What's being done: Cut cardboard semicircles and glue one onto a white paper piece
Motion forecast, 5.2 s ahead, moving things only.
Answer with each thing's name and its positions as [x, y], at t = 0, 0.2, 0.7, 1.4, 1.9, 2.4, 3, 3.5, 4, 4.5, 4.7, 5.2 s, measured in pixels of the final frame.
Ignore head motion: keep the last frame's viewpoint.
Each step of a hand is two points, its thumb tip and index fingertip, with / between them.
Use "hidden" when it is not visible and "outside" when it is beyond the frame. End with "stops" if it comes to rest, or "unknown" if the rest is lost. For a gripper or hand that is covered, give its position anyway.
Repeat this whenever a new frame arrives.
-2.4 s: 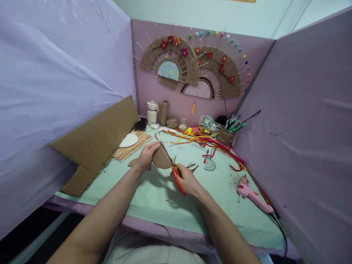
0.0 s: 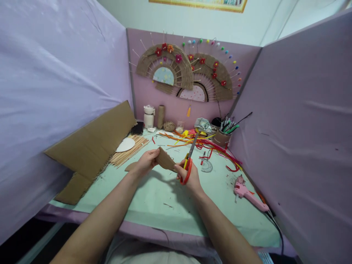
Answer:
red and yellow scissors: [189, 159] [189, 159] [191, 159] [184, 162] [179, 164] [175, 163] [184, 156] [178, 157] [178, 156] [183, 156] stops
cardboard semicircle: [166, 160] [167, 159] [171, 154] [164, 172] [161, 173] [158, 174] [164, 164] [168, 163] [168, 162] [167, 158] [169, 162] [167, 161]
cardboard semicircle: [131, 167] [131, 167] [131, 167] [137, 168] [141, 169] hidden hidden hidden hidden hidden hidden hidden
left hand: [161, 149]/[165, 153] [160, 147]/[167, 149] [168, 155]/[170, 157] [164, 165]/[159, 169] [140, 175]/[138, 165] [157, 165]/[159, 166] [161, 166]/[165, 161] [168, 167]/[170, 161] [169, 165]/[167, 161] [167, 163]/[165, 161] [168, 166]/[164, 162] [169, 167]/[168, 161]
right hand: [174, 164]/[181, 164] [176, 163]/[183, 164] [177, 161]/[183, 164] [171, 168]/[179, 166] [169, 170]/[175, 169] [168, 172]/[174, 170] [181, 162]/[184, 162] [175, 164]/[179, 164] [176, 163]/[180, 163] [177, 160]/[180, 160] [178, 160]/[181, 160] [176, 161]/[180, 163]

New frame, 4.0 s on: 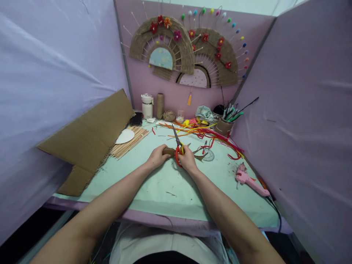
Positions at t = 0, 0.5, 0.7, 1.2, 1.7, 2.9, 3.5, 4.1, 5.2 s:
red and yellow scissors: [179, 146] [184, 146] [184, 145] [186, 147] [186, 148] [186, 147] [181, 149] [182, 150] [179, 141]
cardboard semicircle: [169, 152] [167, 148] [170, 152] [168, 152] [168, 153] [173, 153] [172, 154] [170, 154] [157, 135]
left hand: [170, 155]/[168, 152] [168, 154]/[165, 151] [169, 156]/[165, 153] [170, 157]/[169, 151] [170, 158]/[169, 153] [171, 154]/[170, 151] [170, 158]/[170, 153] [170, 157]/[169, 154] [164, 135]/[162, 134]
right hand: [177, 153]/[181, 153] [178, 150]/[181, 150] [179, 150]/[182, 150] [177, 151]/[181, 153] [176, 153]/[182, 154] [177, 151]/[182, 151] [176, 155]/[180, 154] [176, 155]/[180, 154] [169, 141]/[174, 143]

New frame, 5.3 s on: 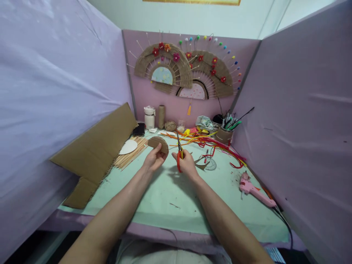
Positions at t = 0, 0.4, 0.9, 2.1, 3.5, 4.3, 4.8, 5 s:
red and yellow scissors: [179, 152] [172, 156] [172, 156] [177, 159] [184, 153] [213, 155] [188, 154] [184, 159]
cardboard semicircle: [159, 144] [154, 141] [156, 145] [158, 145] [167, 151] [183, 141] hidden hidden
curved cardboard offcut: [201, 166] [201, 166] [201, 166] [201, 166] [201, 166] [201, 166] [198, 138] [194, 143]
left hand: [162, 143]/[161, 143] [157, 143]/[157, 140] [160, 145]/[159, 143] [163, 145]/[161, 144] [170, 149]/[167, 145] [183, 144]/[183, 143] [185, 149]/[187, 147] [181, 151]/[183, 149]
right hand: [172, 153]/[178, 155] [166, 161]/[174, 159] [166, 161]/[175, 160] [170, 157]/[177, 166] [172, 155]/[180, 158] [206, 154]/[210, 156] [192, 161]/[193, 158] [188, 165]/[190, 163]

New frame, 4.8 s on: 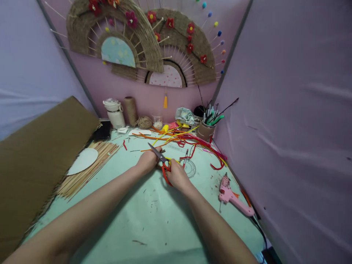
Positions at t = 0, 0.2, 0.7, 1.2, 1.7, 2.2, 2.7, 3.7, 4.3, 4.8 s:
red and yellow scissors: [164, 161] [160, 168] [217, 251] [200, 189] [151, 159] stops
cardboard semicircle: hidden hidden hidden [157, 186] [143, 172] [146, 170] [135, 178] [145, 178] [151, 180] [150, 176]
curved cardboard offcut: [159, 166] [153, 178] [202, 256] hidden hidden hidden hidden hidden hidden hidden
left hand: [160, 155]/[163, 152] [155, 160]/[158, 156] [196, 251]/[203, 240] [154, 178]/[157, 177] [136, 162]/[140, 161] [136, 162]/[143, 160] [116, 158]/[115, 157] [134, 161]/[135, 159] [139, 164]/[140, 162] [134, 163]/[136, 161]
right hand: [168, 171]/[168, 169] [162, 179]/[164, 177] outside [191, 197]/[197, 202] [151, 166]/[152, 156] [143, 176]/[148, 158] [138, 188]/[137, 164] [148, 186]/[145, 167] [153, 186]/[148, 167] [153, 183]/[148, 164]

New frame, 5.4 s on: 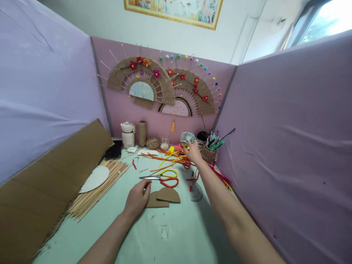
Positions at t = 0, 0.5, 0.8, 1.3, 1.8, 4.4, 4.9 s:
light blue floral cloth: [188, 138] [189, 130] [189, 124] [152, 191] [119, 189] [150, 183] [156, 180]
left hand: [150, 184]/[152, 183] [151, 185]/[154, 185] [150, 184]/[154, 184] [140, 174]/[144, 172] [117, 171]/[125, 165] [116, 170]/[121, 165] unknown

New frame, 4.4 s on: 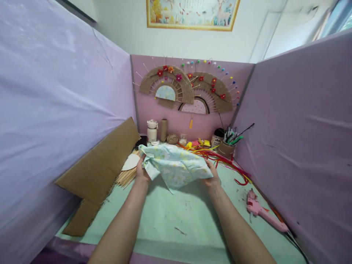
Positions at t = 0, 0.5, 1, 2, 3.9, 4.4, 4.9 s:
light blue floral cloth: [175, 165] [178, 165] [184, 184] [181, 178] [179, 184] [176, 182] [173, 167]
right hand: [201, 157]/[196, 159] [215, 154]/[209, 151] unknown

